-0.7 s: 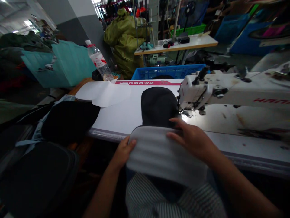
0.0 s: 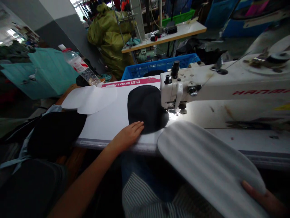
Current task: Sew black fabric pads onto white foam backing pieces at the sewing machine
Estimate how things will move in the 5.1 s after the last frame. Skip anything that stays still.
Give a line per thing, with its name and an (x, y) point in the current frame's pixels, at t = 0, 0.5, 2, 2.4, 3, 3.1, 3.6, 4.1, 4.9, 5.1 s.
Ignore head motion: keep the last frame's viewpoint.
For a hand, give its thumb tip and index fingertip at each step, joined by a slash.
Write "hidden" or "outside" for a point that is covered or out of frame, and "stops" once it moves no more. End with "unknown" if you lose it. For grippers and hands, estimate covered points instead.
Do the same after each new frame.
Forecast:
black fabric pad with pale backing: (147, 109) (145, 109) (146, 117) (146, 119) (145, 119) (145, 119) (144, 115) (145, 112) (144, 108) (142, 108)
white oval foam piece: (173, 170) (191, 176) (171, 155) (169, 151) hidden hidden hidden hidden hidden hidden
left hand: (138, 133)/(144, 128) (142, 126)/(144, 125) (155, 146)/(156, 144) (131, 130)/(131, 138) (135, 132)/(130, 140) (134, 132)/(130, 140) (163, 135)/(171, 128) (161, 128)/(169, 124) (157, 127)/(166, 120) (162, 123)/(167, 116)

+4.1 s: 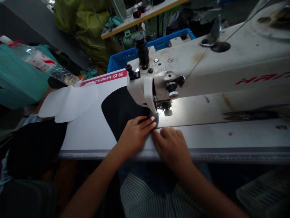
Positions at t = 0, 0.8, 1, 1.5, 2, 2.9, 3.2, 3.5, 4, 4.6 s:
black fabric pad with pale backing: (127, 113) (127, 108) (124, 108) (125, 116) (125, 124) (124, 117) (124, 115) (123, 111) stops
left hand: (147, 131)/(156, 124) (144, 128)/(153, 120) (149, 124)/(154, 114) (143, 124)/(145, 111) (150, 129)/(156, 118) (151, 130)/(156, 119) (150, 131)/(154, 118) (151, 120)/(152, 109) (147, 125)/(154, 117) (147, 124)/(152, 115)
right hand: (155, 137)/(155, 135) (159, 125)/(154, 119) (160, 120)/(156, 113) (156, 128)/(153, 126) (159, 134)/(156, 132) (157, 138)/(155, 135) (156, 140)/(152, 137) (156, 133)/(153, 126) (156, 134)/(152, 129) (159, 128)/(154, 122)

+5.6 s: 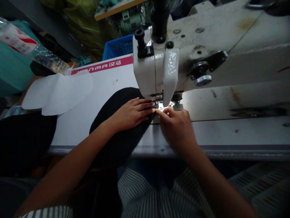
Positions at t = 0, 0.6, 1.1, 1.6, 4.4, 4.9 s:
black fabric pad with pale backing: (121, 127) (131, 138) (137, 131) (92, 121) (137, 51) (137, 51)
left hand: (147, 118)/(154, 112) (151, 124)/(154, 112) (162, 166)/(161, 133) (58, 161)/(59, 146) (73, 92)/(74, 91) (74, 92)/(74, 91)

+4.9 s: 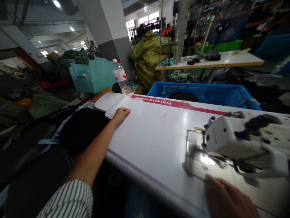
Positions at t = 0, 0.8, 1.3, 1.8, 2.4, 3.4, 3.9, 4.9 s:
thin white backing sheet: (125, 108) (124, 107) (124, 106) (131, 121) (147, 153) (146, 154) (146, 154) hidden
black mesh fabric piece: (83, 128) (83, 128) (83, 128) (83, 128) (83, 128) (83, 128) (79, 130) (161, 162)

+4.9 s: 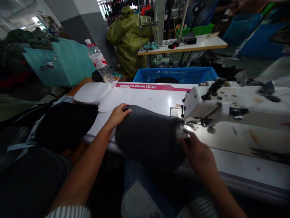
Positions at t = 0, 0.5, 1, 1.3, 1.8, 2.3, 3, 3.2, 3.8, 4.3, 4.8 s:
black mesh fabric piece: (150, 137) (159, 157) (164, 176) (169, 179) (171, 181) (169, 170) (166, 146) (165, 144) (167, 148) stops
left hand: (131, 111)/(130, 107) (138, 133)/(136, 129) (155, 158)/(152, 141) (160, 157)/(154, 157) (157, 149)/(155, 149) (156, 142)/(153, 142) (181, 116)/(181, 115) (181, 115)/(181, 115) (191, 214)/(186, 172) (172, 186)/(179, 187) (171, 185)/(179, 184)
right hand: (182, 138)/(184, 133) (188, 169)/(198, 156) (175, 171)/(168, 164) (181, 173)/(175, 165) (185, 178)/(179, 170) (186, 177)/(178, 162) (184, 147)/(181, 137) (184, 147)/(181, 137) (189, 174)/(183, 158) (204, 187)/(198, 178) (196, 183)/(193, 176)

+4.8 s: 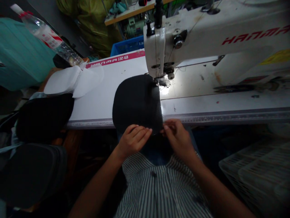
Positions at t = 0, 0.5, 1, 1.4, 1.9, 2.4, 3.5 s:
black mesh fabric piece: (137, 106) (137, 105) (138, 104) (137, 96) (136, 81) (137, 77) (129, 86)
left hand: (146, 134)/(152, 131) (149, 120)/(151, 107) (155, 116)/(158, 106) (156, 104)/(157, 98) (154, 92)/(156, 89) (147, 95)/(149, 93) (154, 92)/(155, 91)
right hand: (165, 126)/(165, 123) (161, 129)/(156, 123) (162, 129)/(156, 123) (161, 118)/(155, 115) (159, 94)/(153, 93) (159, 92)/(155, 92) (164, 93)/(159, 90)

